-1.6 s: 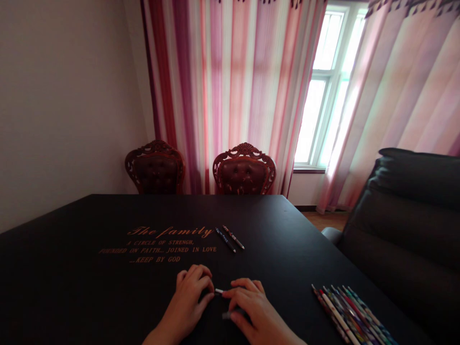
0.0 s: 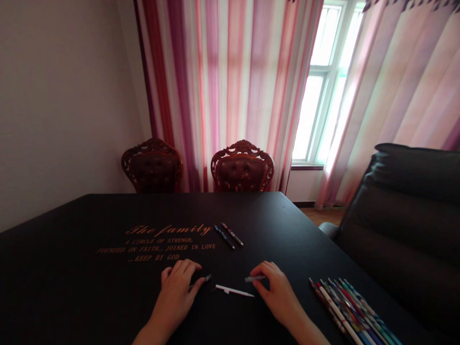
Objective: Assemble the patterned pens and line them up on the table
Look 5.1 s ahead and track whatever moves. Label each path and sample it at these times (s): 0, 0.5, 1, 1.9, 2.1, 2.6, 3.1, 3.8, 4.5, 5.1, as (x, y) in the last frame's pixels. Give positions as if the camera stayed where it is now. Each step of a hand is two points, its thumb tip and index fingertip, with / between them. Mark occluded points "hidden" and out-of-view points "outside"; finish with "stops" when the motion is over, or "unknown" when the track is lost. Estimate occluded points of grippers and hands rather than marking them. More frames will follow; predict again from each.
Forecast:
white patterned pen barrel: (203, 281) (202, 271) (193, 262) (211, 276) (215, 279) (216, 282) (208, 266) (214, 277) (215, 284) (204, 266)
translucent grey pen grip section: (255, 278) (255, 280) (244, 288) stops
small white pen clicker piece: (226, 291) (226, 291) (226, 291) (226, 291) (226, 291) (226, 291) (226, 290) (228, 273) hidden hidden
left hand: (201, 279)/(204, 273) (202, 274)/(205, 277) (198, 262)/(198, 257) (214, 280)/(216, 275) (215, 284)/(220, 280) (217, 288)/(222, 283) (211, 272)/(213, 270) (213, 281)/(218, 279) (217, 288)/(223, 288) (207, 269)/(209, 267)
right hand: (256, 281)/(252, 280) (254, 283)/(251, 283) (247, 279)/(244, 277) (233, 274)/(226, 273) (233, 274)/(228, 277) (231, 279)/(222, 280) (233, 288)/(227, 289) (237, 276)/(232, 280) (231, 280)/(226, 287) (236, 291)/(230, 293)

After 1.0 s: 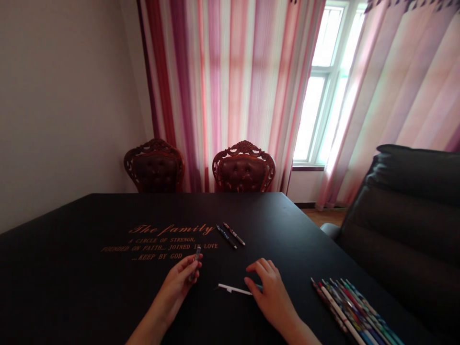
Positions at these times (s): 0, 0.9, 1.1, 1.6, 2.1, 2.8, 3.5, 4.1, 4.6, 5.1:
white patterned pen barrel: (196, 261) (214, 275) (218, 277) (219, 281) (211, 265) (217, 276) (218, 282) (207, 264) (212, 273) (214, 272)
white ink refill: (236, 289) (236, 289) (236, 289) (236, 289) (236, 289) (236, 289) (236, 289) (231, 290) (229, 275) (225, 252)
small white pen clicker piece: (229, 289) (229, 289) (229, 289) (229, 289) (229, 289) (231, 273) hidden hidden hidden hidden
left hand: (201, 261)/(201, 256) (217, 279)/(219, 274) (218, 283)/(223, 279) (220, 286)/(225, 282) (214, 271)/(216, 269) (216, 280)/(221, 278) (220, 287)/(226, 287) (211, 268)/(212, 266) (210, 277)/(216, 273) (216, 276)/(220, 274)
right hand: (249, 279)/(247, 276) (236, 273)/(229, 272) (236, 273)/(231, 276) (233, 277)/(225, 278) (235, 287)/(230, 288) (239, 275)/(235, 279) (234, 278)/(229, 286) (239, 290)/(233, 292) (238, 276)/(234, 281) (245, 263)/(243, 249)

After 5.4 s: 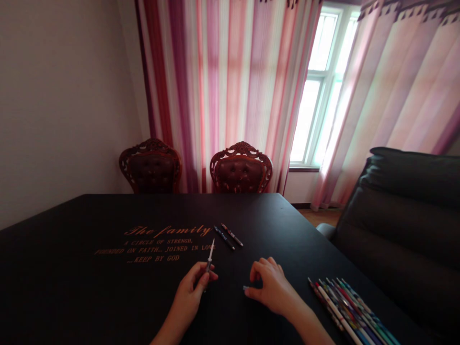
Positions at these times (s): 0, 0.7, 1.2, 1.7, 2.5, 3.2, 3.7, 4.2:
white patterned pen barrel: (207, 274) (217, 279) (219, 281) (219, 283) (216, 280) (218, 281) (218, 282) (211, 263)
translucent grey pen grip section: (249, 288) (248, 260) (245, 264) (236, 277) (232, 275) (232, 277) (233, 281) (235, 267)
white ink refill: (211, 251) (230, 269) (232, 274) hidden hidden hidden hidden hidden
left hand: (212, 271)/(214, 270) (214, 283)/(221, 280) (216, 287)/(223, 285) (216, 290)/(225, 289) (212, 286)/(220, 284) (213, 287)/(221, 285) (211, 286)/(219, 287) (209, 273)/(199, 249)
right hand: (251, 291)/(253, 285) (253, 259)/(248, 259) (246, 266)/(241, 265) (236, 278)/(236, 276) (240, 272)/(240, 277) (239, 269)/(243, 286) (237, 264)/(246, 298) (244, 257)/(241, 286)

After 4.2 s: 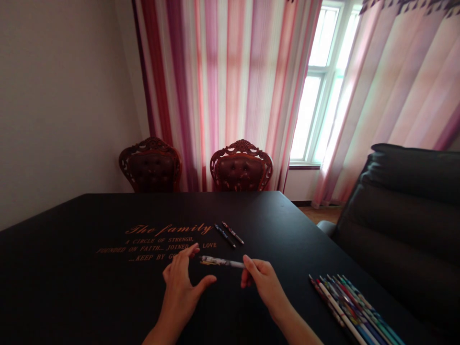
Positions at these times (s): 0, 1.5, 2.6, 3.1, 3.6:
white patterned pen barrel: (212, 261) (213, 269) (383, 304) (374, 301) (368, 294)
translucent grey pen grip section: (236, 265) (230, 272) (398, 327) (390, 328) hidden
left hand: (211, 271)/(200, 247) (206, 262)/(207, 263) (215, 269)/(211, 263) (212, 270)/(213, 266) (210, 270)/(213, 268)
right hand: (245, 255)/(242, 283) (235, 267)/(236, 288) (414, 333)/(407, 333) (405, 338)/(397, 332) unknown

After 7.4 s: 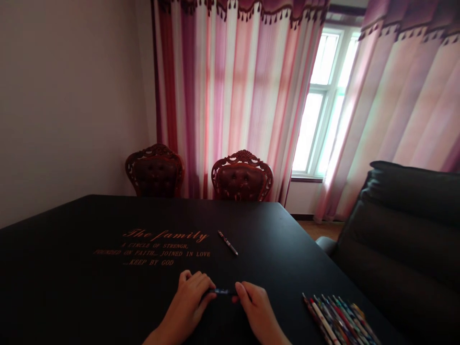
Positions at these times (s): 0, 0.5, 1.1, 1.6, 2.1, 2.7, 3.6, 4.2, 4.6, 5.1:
blue patterned pen barrel: (219, 291) (216, 289) (217, 289) (216, 287) (218, 290) (216, 288) (209, 285) (215, 290) stops
black pen grip section: (233, 293) (232, 291) (234, 289) (233, 288) (235, 289) (236, 288) (242, 285) (249, 282) (228, 295) (224, 303)
left hand: (214, 292)/(216, 294) (212, 289)/(214, 293) (213, 288)/(214, 293) (212, 287)/(214, 292) (214, 289)/(215, 294) (213, 287)/(214, 294) (206, 290)/(211, 287) (208, 298)/(212, 299) (217, 296)/(223, 290) (224, 302)/(230, 301)
right hand: (237, 282)/(235, 303) (239, 284)/(241, 301) (241, 291)/(241, 292) (241, 284)/(241, 296) (241, 291)/(239, 291) (242, 283)/(241, 293) (247, 287)/(243, 286) (254, 279)/(251, 280) (238, 293)/(237, 292) (228, 311)/(230, 305)

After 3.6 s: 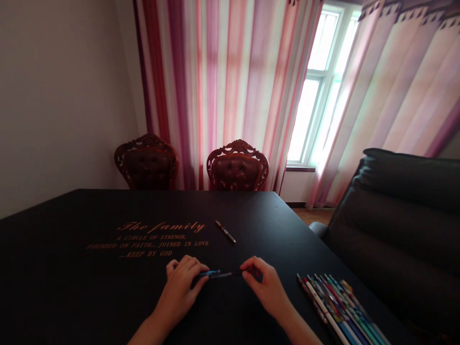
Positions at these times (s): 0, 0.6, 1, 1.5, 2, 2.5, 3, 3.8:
blue patterned pen barrel: (208, 273) (214, 277) (214, 277) (214, 277) (214, 277) (210, 279) (204, 270) (202, 262)
black pen grip section: (240, 271) (247, 268) (227, 281) (223, 289) (201, 281) (209, 288) (216, 294) (216, 294)
blue-grey ink refill: (224, 275) (226, 278) (225, 279) (224, 281) (223, 283) (223, 283) (221, 283) (230, 263)
small metallic pen tip piece: hidden hidden hidden hidden (245, 265) (238, 294) stops
left hand: (205, 277)/(210, 275) (208, 285)/(212, 286) (217, 283)/(222, 277) (223, 288)/(229, 286) (214, 281)/(215, 280) (205, 278)/(208, 277) (198, 273)/(199, 273) (196, 266)/(201, 264)
right hand: (246, 273)/(242, 272) (252, 265)/(249, 266) (237, 279)/(236, 277) (228, 297)/(229, 291) (248, 269)/(249, 270) (247, 281)/(245, 282) (243, 275)/(242, 277) (247, 266)/(246, 272)

